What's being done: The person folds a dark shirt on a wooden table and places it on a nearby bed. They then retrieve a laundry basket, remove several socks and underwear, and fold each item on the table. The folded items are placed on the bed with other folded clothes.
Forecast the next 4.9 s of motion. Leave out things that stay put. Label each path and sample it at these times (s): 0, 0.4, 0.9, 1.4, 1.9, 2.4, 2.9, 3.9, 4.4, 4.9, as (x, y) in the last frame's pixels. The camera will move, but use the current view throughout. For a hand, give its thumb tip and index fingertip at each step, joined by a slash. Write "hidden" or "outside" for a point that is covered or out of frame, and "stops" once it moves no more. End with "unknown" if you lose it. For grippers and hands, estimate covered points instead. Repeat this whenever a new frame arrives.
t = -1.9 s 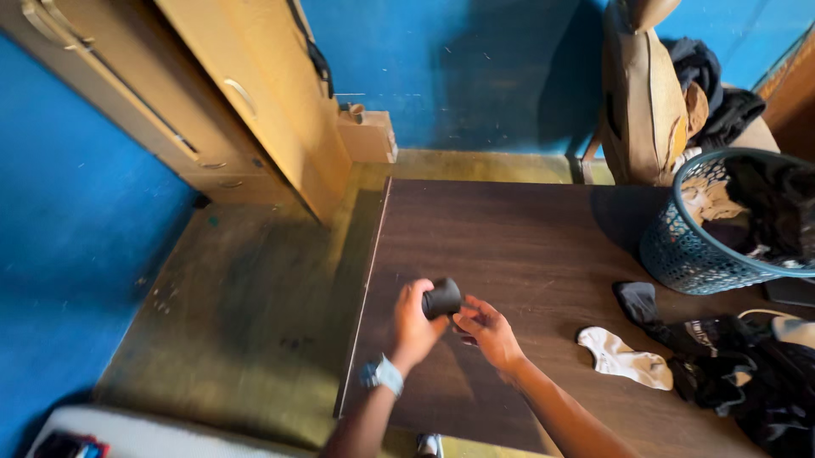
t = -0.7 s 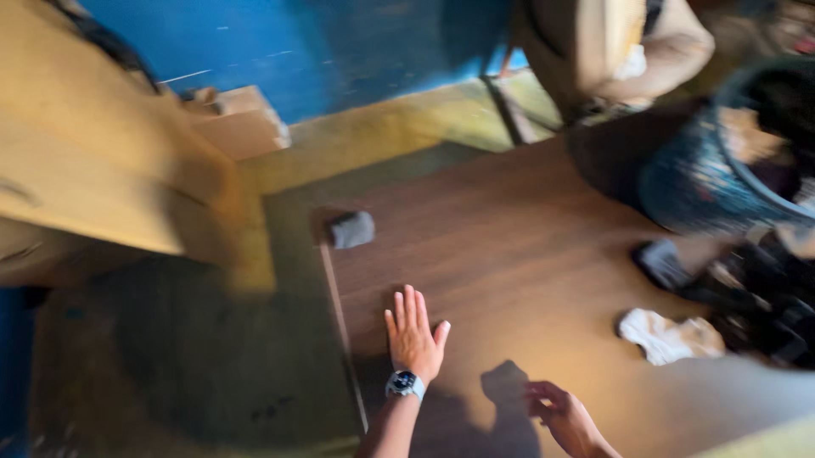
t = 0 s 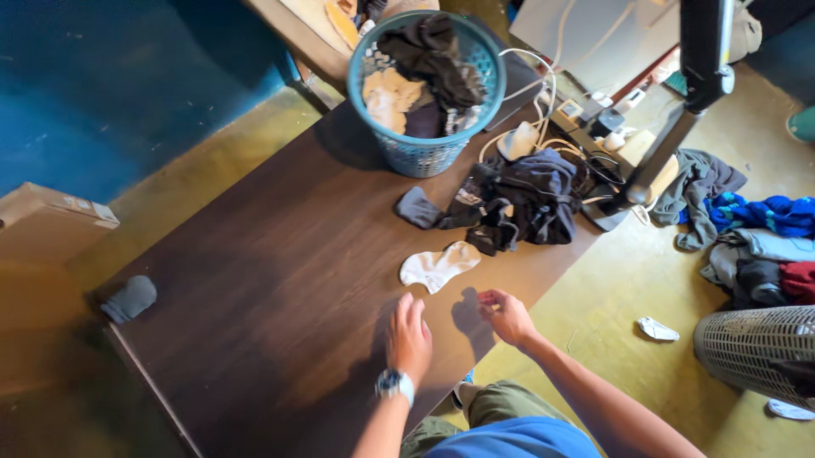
white ankle sock: (439, 266) (449, 275) (435, 284) (429, 324) stops
long dark grey sock: (446, 221) (446, 221) (464, 222) (467, 268) (461, 257) (367, 306) (326, 281) (349, 291) (331, 310) (331, 310)
long dark grey sock: (430, 53) (430, 53) (430, 53) (430, 53) (430, 53) (430, 53) (430, 53) (430, 53) (430, 53) (455, 78)
left hand: (421, 325)/(421, 307) (433, 298)/(432, 293) (450, 296)/(443, 288) (449, 257)/(453, 244) (430, 271)/(418, 274) (324, 340)/(319, 339) (246, 324)/(241, 306) (310, 314)/(294, 308) (424, 159)/(417, 137) (479, 54)/(473, 53)
right hand: (482, 309)/(480, 298) (518, 274)/(518, 264) (497, 256)/(500, 249) (514, 308)/(519, 273) (516, 256)/(518, 254) (439, 233)/(441, 230) (442, 227)/(435, 213) (430, 282)/(426, 253) (469, 250)/(469, 231) (514, 233)/(510, 224)

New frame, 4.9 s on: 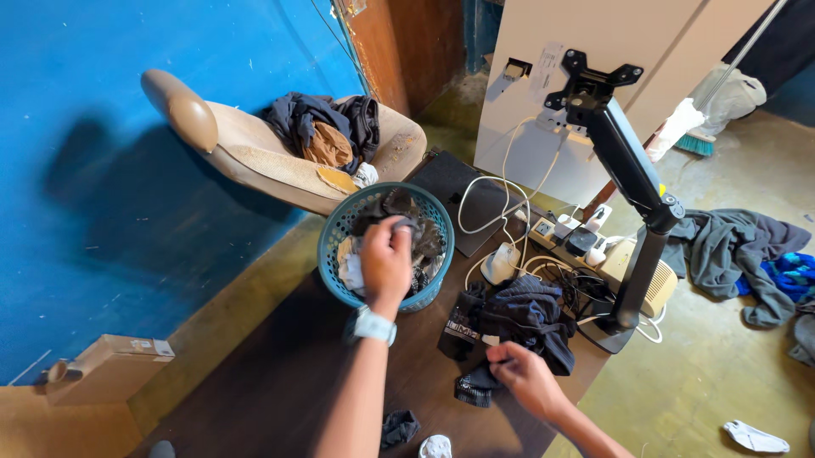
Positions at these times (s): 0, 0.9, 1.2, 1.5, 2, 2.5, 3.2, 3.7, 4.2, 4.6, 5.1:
white ankle sock: (436, 448) (436, 448) (436, 448) (436, 448) (436, 448) (436, 448) (436, 448) (436, 448) (433, 438) (476, 405) (475, 438)
long dark grey sock: (397, 430) (397, 430) (397, 430) (397, 430) (397, 430) (397, 430) (397, 430) (397, 430) (397, 430) (397, 430) (329, 431)
long dark grey sock: (405, 229) (344, 227) (332, 231) (350, 253) (333, 270) (282, 362) (294, 435) outside outside stops
left hand: (406, 226)/(403, 222) (93, 163)/(111, 154) (9, 173)/(33, 170) (92, 217)/(108, 218) (66, 314)/(81, 328) (46, 424)/(58, 433) outside outside outside outside outside
right hand: (492, 368)/(488, 355) (507, 317)/(504, 280) (525, 311)/(526, 299) (559, 295)/(558, 292) (572, 241)/(583, 233) (464, 321)/(480, 316) (424, 357)/(407, 354) (427, 383)/(418, 394) (419, 456)/(426, 419) (478, 425)/(475, 386) (406, 437)/(416, 429)

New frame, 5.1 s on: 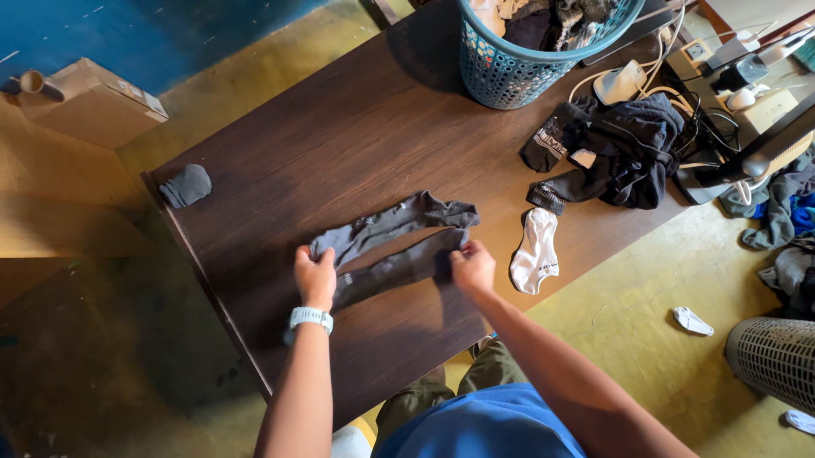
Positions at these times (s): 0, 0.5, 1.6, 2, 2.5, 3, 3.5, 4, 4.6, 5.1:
long dark grey sock: (388, 224) (336, 262) (474, 330) (477, 318) (413, 241) (408, 284) (354, 236) (318, 284) (426, 271) (439, 255)
long dark grey sock: (388, 272) (448, 396) stops
left hand: (330, 247)/(322, 248) (316, 252)/(319, 244) (445, 299)/(430, 297) (523, 388)/(474, 287) (413, 303)/(385, 291) (424, 324)/(403, 315) (325, 272)/(313, 253) (349, 288)/(341, 275) (373, 340)/(367, 311) (358, 293)/(355, 286)
right hand: (452, 253)/(462, 249) (421, 285)/(427, 240) (466, 312)/(474, 276) (502, 272)/(483, 266) (498, 183)/(502, 178) (432, 252)/(421, 250) (492, 217)/(498, 191) (520, 209)/(511, 184) (508, 216)/(507, 213) (526, 221)/(531, 214)

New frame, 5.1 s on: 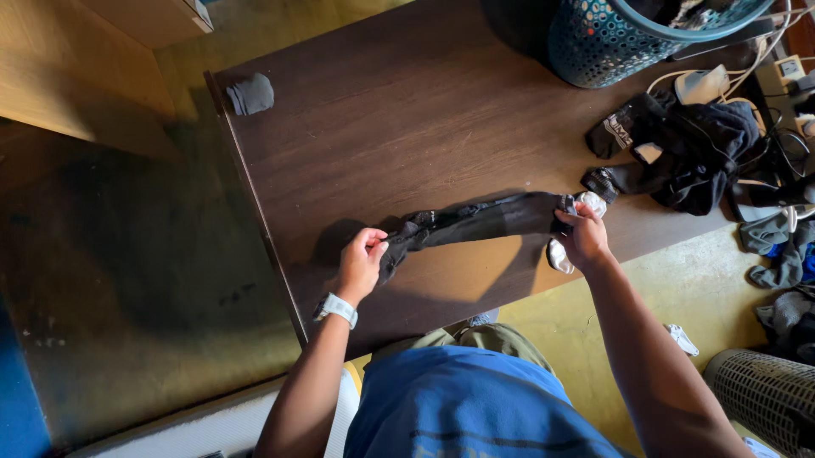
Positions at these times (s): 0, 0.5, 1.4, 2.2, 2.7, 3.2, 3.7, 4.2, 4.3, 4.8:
long dark grey sock: (469, 226) (468, 226) (494, 213) (480, 67) (427, 159) (432, 172) (429, 170) (435, 151) (433, 157) (439, 169)
long dark grey sock: (456, 211) (456, 211) (513, 210) (469, 60) (403, 155) (415, 183) (415, 179) (426, 159) (423, 165) (428, 179)
left hand: (384, 244)/(382, 236) (405, 255)/(389, 246) (446, 215)/(463, 190) (457, 134)/(472, 119) (443, 258)/(446, 248) (427, 122)/(419, 93) (410, 123)/(411, 95) (460, 271)/(464, 244) (465, 265)/(459, 246) (464, 264)/(460, 246)
right hand: (560, 213)/(567, 207) (530, 216)/(542, 214) (472, 221)/(476, 192) (527, 145)/(520, 110) (474, 258)/(468, 246) (474, 279)/(457, 263) (472, 278)/(464, 264) (474, 264)/(468, 249) (473, 260)/(469, 248) (464, 242)/(471, 241)

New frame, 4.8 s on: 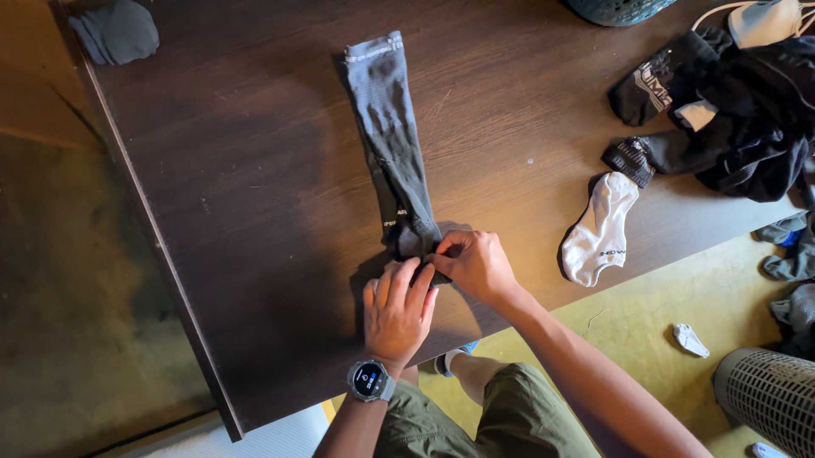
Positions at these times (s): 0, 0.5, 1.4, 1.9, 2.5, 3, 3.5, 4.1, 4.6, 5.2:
long dark grey sock: (397, 159) (414, 164) (401, 160) (399, 169) (393, 172) (401, 175) (394, 170) (395, 192) (393, 182) (429, 157)
long dark grey sock: (383, 172) (400, 177) (393, 170) (393, 175) (393, 179) (401, 183) (395, 174) (395, 195) (393, 186) (425, 159)
left hand: (433, 290)/(427, 266) (430, 263)/(426, 252) (430, 251)/(417, 210) (419, 215)/(399, 211) (406, 198)/(393, 189) (386, 144)/(380, 140) (406, 224)/(406, 226) (380, 156)/(378, 149) (397, 124)/(393, 142) (387, 120)/(407, 138)
right hand: (433, 259)/(442, 256) (445, 270)/(440, 243) (433, 217)/(438, 204) (427, 232)/(422, 199) (416, 214)/(414, 174) (409, 188)/(412, 164) (437, 185)/(410, 157) (417, 223)/(402, 178) (420, 211)/(398, 172) (457, 205)/(442, 160)

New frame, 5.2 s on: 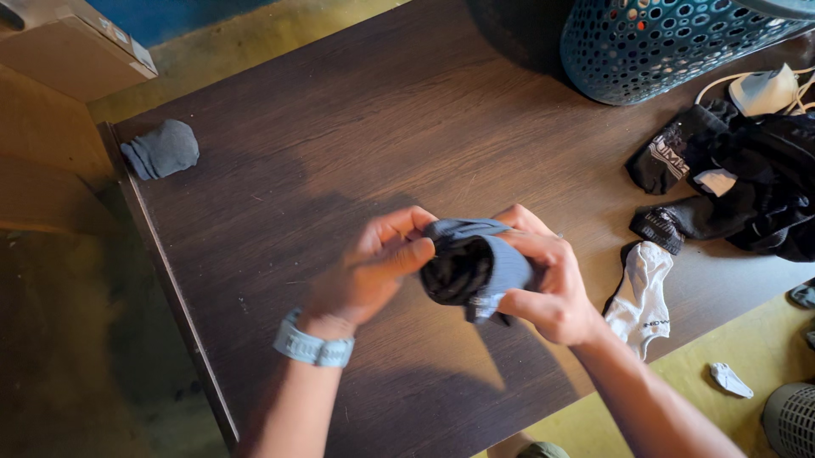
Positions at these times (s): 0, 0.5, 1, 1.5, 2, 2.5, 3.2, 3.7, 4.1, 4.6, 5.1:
long dark grey sock: (471, 265) (525, 284) (517, 239) (501, 252) (507, 256) (483, 248) (423, 240) (466, 246) (421, 260) (233, 249) (202, 198)
long dark grey sock: (467, 267) (528, 282) (517, 239) (501, 252) (507, 256) (483, 248) (423, 240) (466, 246) (421, 260) (233, 249) (202, 198)
left hand: (433, 249)/(449, 252) (438, 288)/(442, 263) (480, 286)/(488, 245) (490, 270)/(474, 229) (542, 294)/(491, 203) (501, 276)/(464, 212) (445, 239)/(369, 234) (510, 286)/(442, 253) (454, 275)/(390, 241) (247, 247)/(223, 246) (188, 195)/(161, 208)
right hand: (502, 302)/(481, 258) (573, 307)/(533, 259) (537, 252)/(521, 221) (516, 270)/(518, 244) (502, 270)/(560, 234) (516, 268)/(534, 253) (531, 253)/(518, 248) (510, 224)/(493, 218) (448, 232)/(447, 233) (268, 230)/(266, 206) (229, 168)/(241, 173)

